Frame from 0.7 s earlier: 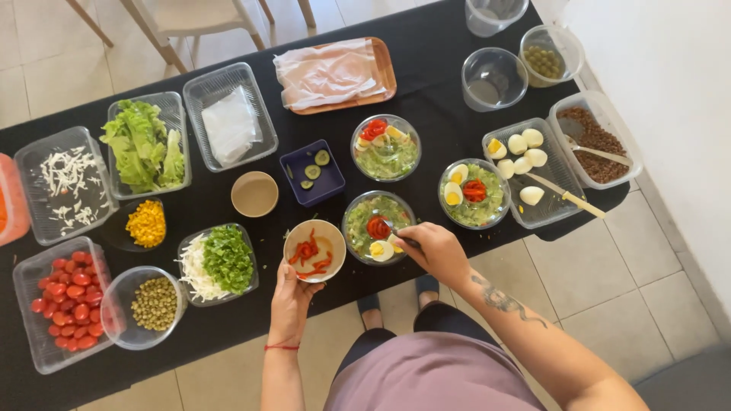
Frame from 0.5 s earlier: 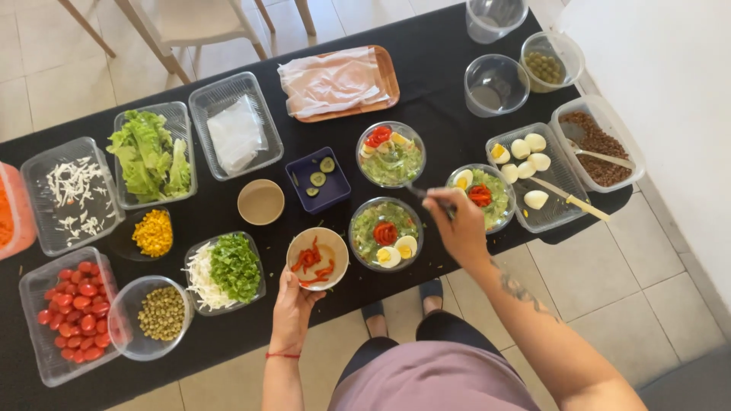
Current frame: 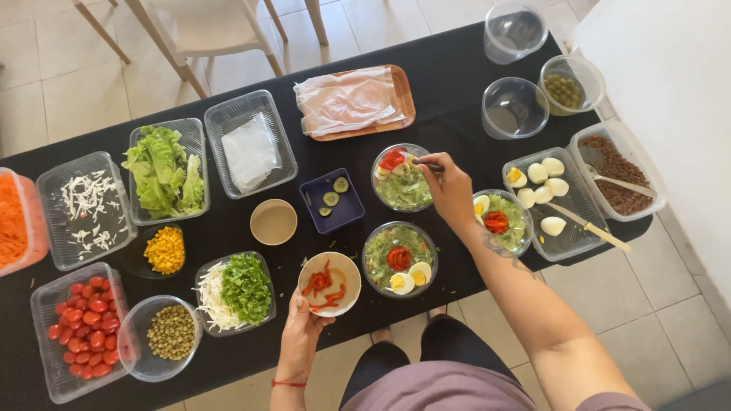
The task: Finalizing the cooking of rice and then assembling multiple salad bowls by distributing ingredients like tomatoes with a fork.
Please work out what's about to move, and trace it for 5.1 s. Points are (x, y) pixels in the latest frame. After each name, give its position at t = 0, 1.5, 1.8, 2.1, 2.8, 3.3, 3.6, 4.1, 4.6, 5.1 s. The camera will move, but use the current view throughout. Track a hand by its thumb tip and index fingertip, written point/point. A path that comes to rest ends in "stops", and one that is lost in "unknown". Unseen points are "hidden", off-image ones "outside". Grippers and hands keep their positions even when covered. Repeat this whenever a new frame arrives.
small bowl of red pepper strips: (329, 283) (403, 175) (376, 186) (358, 199) (366, 203) (376, 206) (439, 189) (461, 152) (466, 140) (356, 393)
fork with dark brown handle: (421, 163) (445, 149) (448, 131) (432, 131) (442, 135) (438, 147) (496, 175) (506, 138) (492, 117) (357, 361)
left hand: (301, 296)/(312, 276) (381, 173)/(379, 168) (356, 188)/(354, 181) (338, 204)/(337, 197) (350, 211)/(348, 200) (357, 212)/(354, 200) (425, 195)/(419, 186) (461, 160)/(441, 157) (462, 157)/(446, 146) outside
right hand: (420, 168)/(422, 164) (468, 116)/(463, 130) (472, 100)/(465, 113) (436, 125)/(438, 122) (446, 137)/(445, 132) (463, 136)/(463, 139) (522, 190)/(514, 176) (525, 147)/(521, 139) (516, 132)/(508, 123) (387, 369)/(373, 363)

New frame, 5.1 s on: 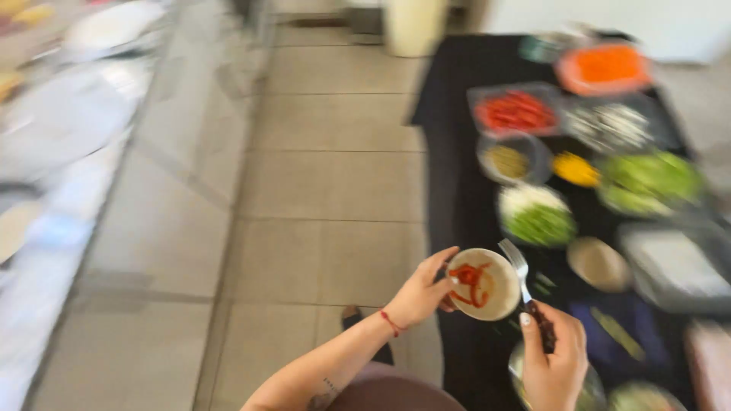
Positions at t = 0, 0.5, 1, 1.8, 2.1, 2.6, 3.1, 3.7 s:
small bowl of red pepper strips: (481, 283) (221, 201) (91, 125) (61, 99) stops
fork with dark brown handle: (527, 295) (240, 175) (87, 100) (61, 94) stops
spoon with light wooden handle: hidden (46, 129) (46, 129) (46, 129) (51, 135) outside (7, 218) (24, 224)
left hand: (454, 281)/(457, 252) (176, 204)/(182, 192) (41, 152)/(35, 156) outside outside (21, 267)/(29, 266) (31, 271)/(41, 267) (34, 270)/(43, 266)
right hand: (529, 319)/(536, 308) (224, 182)/(228, 171) (86, 99)/(78, 94) (15, 119)/(10, 112) (47, 136)/(41, 128) outside (15, 201)/(23, 203) (18, 214)/(15, 217)

